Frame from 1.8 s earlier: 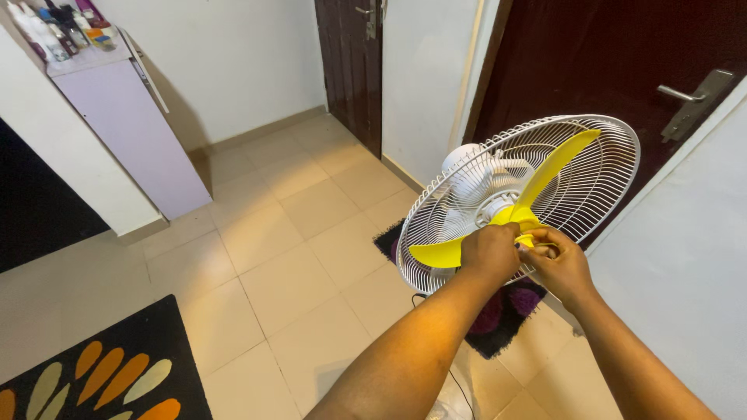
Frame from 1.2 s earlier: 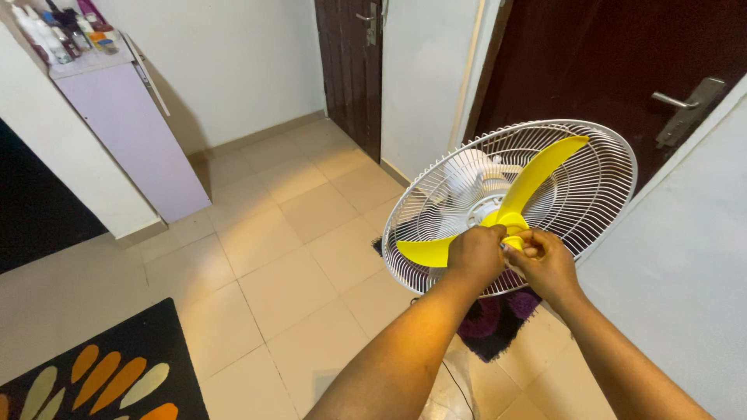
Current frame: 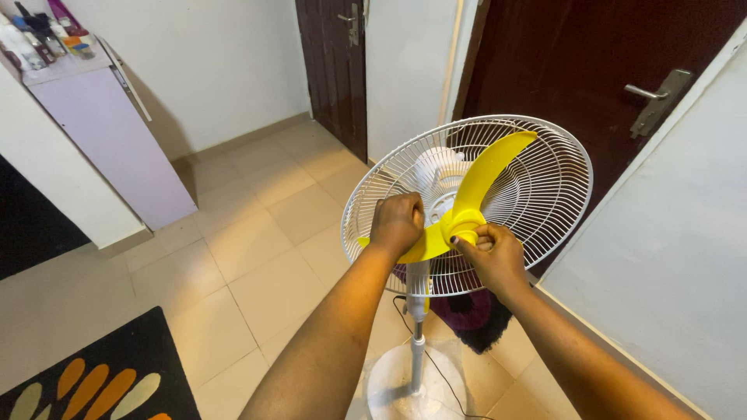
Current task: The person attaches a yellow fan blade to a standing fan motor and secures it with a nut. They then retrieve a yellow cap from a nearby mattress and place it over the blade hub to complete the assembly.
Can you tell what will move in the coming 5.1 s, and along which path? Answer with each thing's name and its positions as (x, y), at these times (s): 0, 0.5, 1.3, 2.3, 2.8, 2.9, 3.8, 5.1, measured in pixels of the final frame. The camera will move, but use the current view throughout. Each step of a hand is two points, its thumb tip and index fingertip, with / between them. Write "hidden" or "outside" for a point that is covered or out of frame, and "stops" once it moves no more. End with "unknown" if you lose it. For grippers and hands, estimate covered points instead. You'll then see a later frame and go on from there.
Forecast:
yellow three-blade fan propeller: (460, 225) (465, 227) (483, 235) (480, 223) (475, 219) (474, 220) (469, 221) (474, 215)
small yellow cap nut: (466, 237) (469, 241) (481, 255) (481, 241) (475, 237) (474, 238) (470, 242) (479, 233)
white standing fan with wire guard: (458, 198) (464, 200) (483, 207) (475, 197) (470, 197) stops
left hand: (418, 210)/(420, 212) (421, 212)/(423, 212) (467, 224)/(470, 216) (474, 231)/(473, 203) (467, 228)/(466, 206) (466, 228)/(467, 207) (463, 227)/(465, 197) (468, 233)/(464, 193)
right hand: (456, 243)/(474, 241) (459, 245)/(478, 243) (473, 261)/(490, 257) (475, 250)/(492, 238) (471, 247)/(483, 233) (468, 248)/(481, 235) (468, 252)/(481, 235) (466, 241)/(489, 233)

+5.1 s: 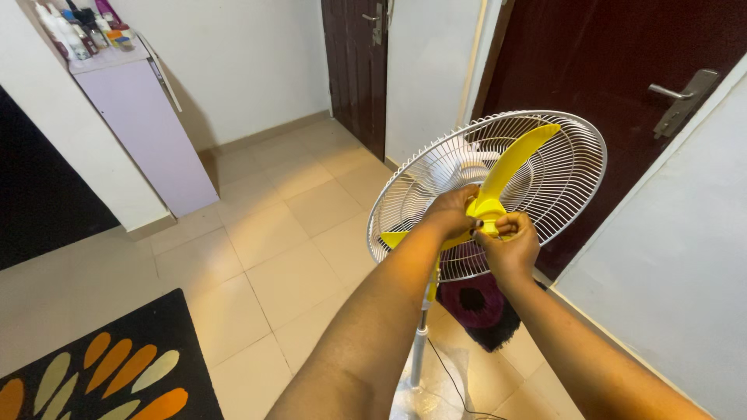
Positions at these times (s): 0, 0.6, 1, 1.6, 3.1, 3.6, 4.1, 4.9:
left hand: (479, 227)/(477, 188) (477, 225)/(482, 190) (475, 227)/(481, 190) (480, 231)/(480, 191) (481, 220)/(480, 190) (496, 223)/(489, 205) (484, 151)/(495, 113) (464, 137)/(484, 122)
right hand: (477, 233)/(500, 227) (505, 226)/(486, 228) (492, 222)/(475, 233) (504, 226)/(479, 240) (490, 221)/(486, 233) (496, 220)/(497, 222) (488, 218)/(508, 222) (498, 224)/(512, 225)

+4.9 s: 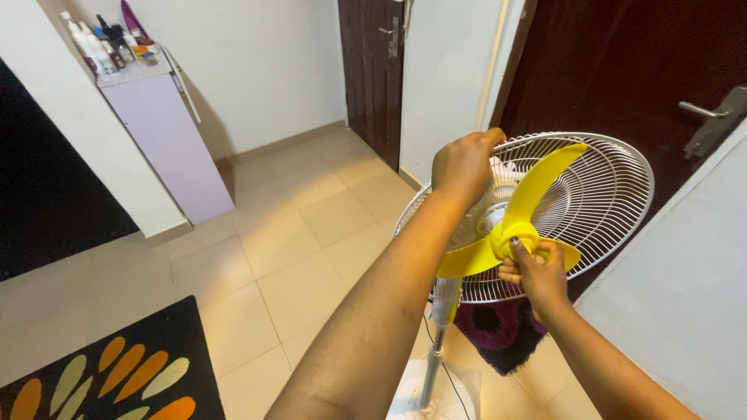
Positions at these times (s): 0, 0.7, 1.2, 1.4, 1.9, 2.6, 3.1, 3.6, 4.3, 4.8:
yellow three-blade fan propeller: (511, 237) (515, 241) (520, 244) (522, 244) (526, 255) (531, 268) (541, 276) (545, 287) (534, 314) (544, 372)
small yellow cap nut: (519, 245) (528, 253) (526, 257) (531, 260) (598, 264) (571, 287) (578, 291) (582, 302) (600, 324) (580, 367)
white standing fan with wire guard: (509, 210) (509, 213) (514, 217) (514, 217) (516, 225) (520, 237) (528, 244) (545, 266) stops
left hand: (481, 152)/(502, 137) (515, 256)/(523, 237) (507, 251)/(501, 233) (513, 260)/(510, 236) (521, 270)/(517, 243) (529, 285)/(521, 262) (542, 295)/(534, 272) (554, 306)/(541, 283) (539, 332)/(533, 305) (539, 393)/(544, 376)
right hand: (516, 242)/(531, 243) (518, 256)/(534, 249) (520, 255)/(537, 253) (526, 259)/(541, 255) (615, 256)/(595, 260) (565, 266)/(556, 268) (571, 271)/(566, 275) (573, 282)/(563, 284) (585, 298)/(575, 300) (551, 351)/(545, 352)

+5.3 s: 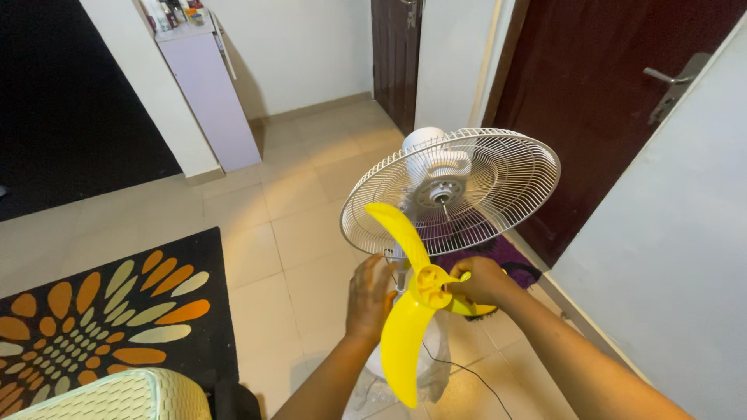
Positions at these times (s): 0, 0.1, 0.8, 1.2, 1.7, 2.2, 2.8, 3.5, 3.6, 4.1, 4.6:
yellow three-blade fan propeller: (432, 286) (434, 286) (430, 287) (427, 283) (432, 285) (437, 287) (431, 282) (439, 241) (440, 229) (468, 214) (478, 227)
small yellow cap nut: hidden hidden hidden hidden (469, 275) (451, 257) (469, 256) (462, 243) (464, 232) (487, 208) (500, 217)
white standing fan with wire guard: (441, 189) (441, 189) (441, 189) (441, 189) (441, 189) (441, 189) (441, 189) (441, 189) (441, 189) (461, 190) (464, 195)
left hand: (395, 292)/(395, 266) (385, 295)/(382, 278) (411, 294)/(414, 284) (411, 290)/(414, 284) (413, 289)/(418, 288) (415, 291)/(421, 287) (412, 282)/(419, 288) (421, 227)/(438, 246) (425, 220)/(438, 242) (454, 216)/(457, 211) (469, 233)/(467, 218)
right hand: (447, 289)/(455, 287) (451, 289)/(459, 289) (449, 286)/(460, 287) (442, 299)/(451, 266) (447, 293)/(451, 270) (435, 271)/(447, 263) (448, 265)/(455, 262) (444, 259)/(456, 218) (447, 247)/(455, 218) (465, 230)/(481, 194) (483, 239)/(491, 210)

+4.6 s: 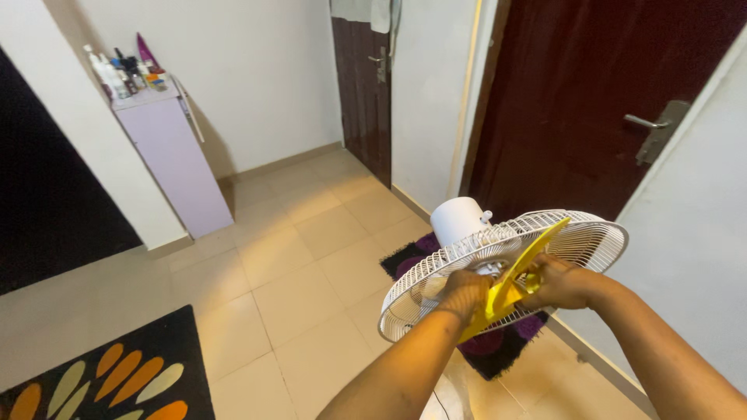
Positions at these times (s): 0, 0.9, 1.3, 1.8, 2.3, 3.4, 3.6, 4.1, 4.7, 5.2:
yellow three-blade fan propeller: (504, 292) (465, 301) (462, 289) (456, 280) (448, 284) (445, 281) (447, 279) (452, 278) (449, 268) (446, 262)
small yellow cap nut: (530, 281) (492, 284) (493, 277) (482, 271) (474, 273) (471, 270) (473, 268) (477, 268) (476, 257) (468, 252)
white standing fan with wire guard: (490, 264) (469, 259) (461, 247) (456, 242) (451, 238) stops
left hand: (493, 297)/(485, 280) (458, 286)/(453, 283) (435, 268)/(448, 267) (445, 259)/(449, 261) unknown
right hand: (520, 310)/(516, 273) (491, 315)/(480, 278) (485, 306)/(474, 275) (475, 295)/(470, 268) (464, 296)/(457, 268) (457, 292)/(458, 261) (459, 290)/(459, 258) (466, 290)/(460, 260) (461, 280)/(461, 249) (454, 273)/(455, 242)

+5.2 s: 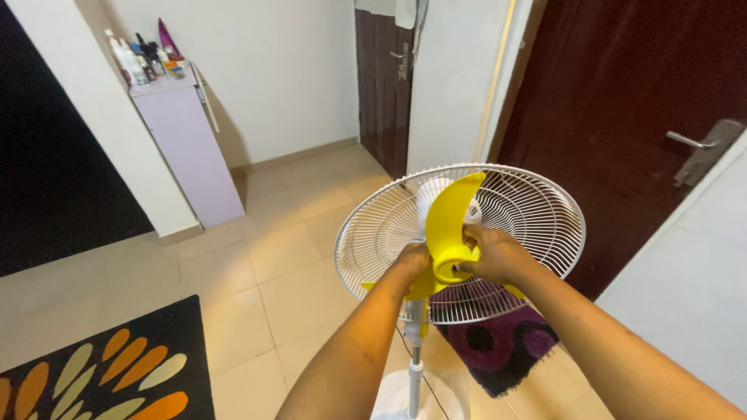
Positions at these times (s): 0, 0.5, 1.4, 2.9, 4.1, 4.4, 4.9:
yellow three-blade fan propeller: (452, 261) (451, 256) (465, 258) stops
small yellow cap nut: (475, 252) (473, 252) (487, 280) (484, 275) (482, 275) (483, 285) (476, 282)
left hand: (432, 243)/(438, 253) (453, 267)/(444, 243) (464, 269)/(457, 238) (471, 271)/(470, 239) (467, 271)/(463, 244) (470, 272)/(464, 245) (465, 270)/(455, 247)
right hand: (459, 272)/(462, 240) (456, 270)/(461, 238) (488, 287)/(486, 261) (475, 281)/(494, 275) (469, 283)/(490, 275) (473, 292)/(493, 283) (472, 288)/(476, 278)

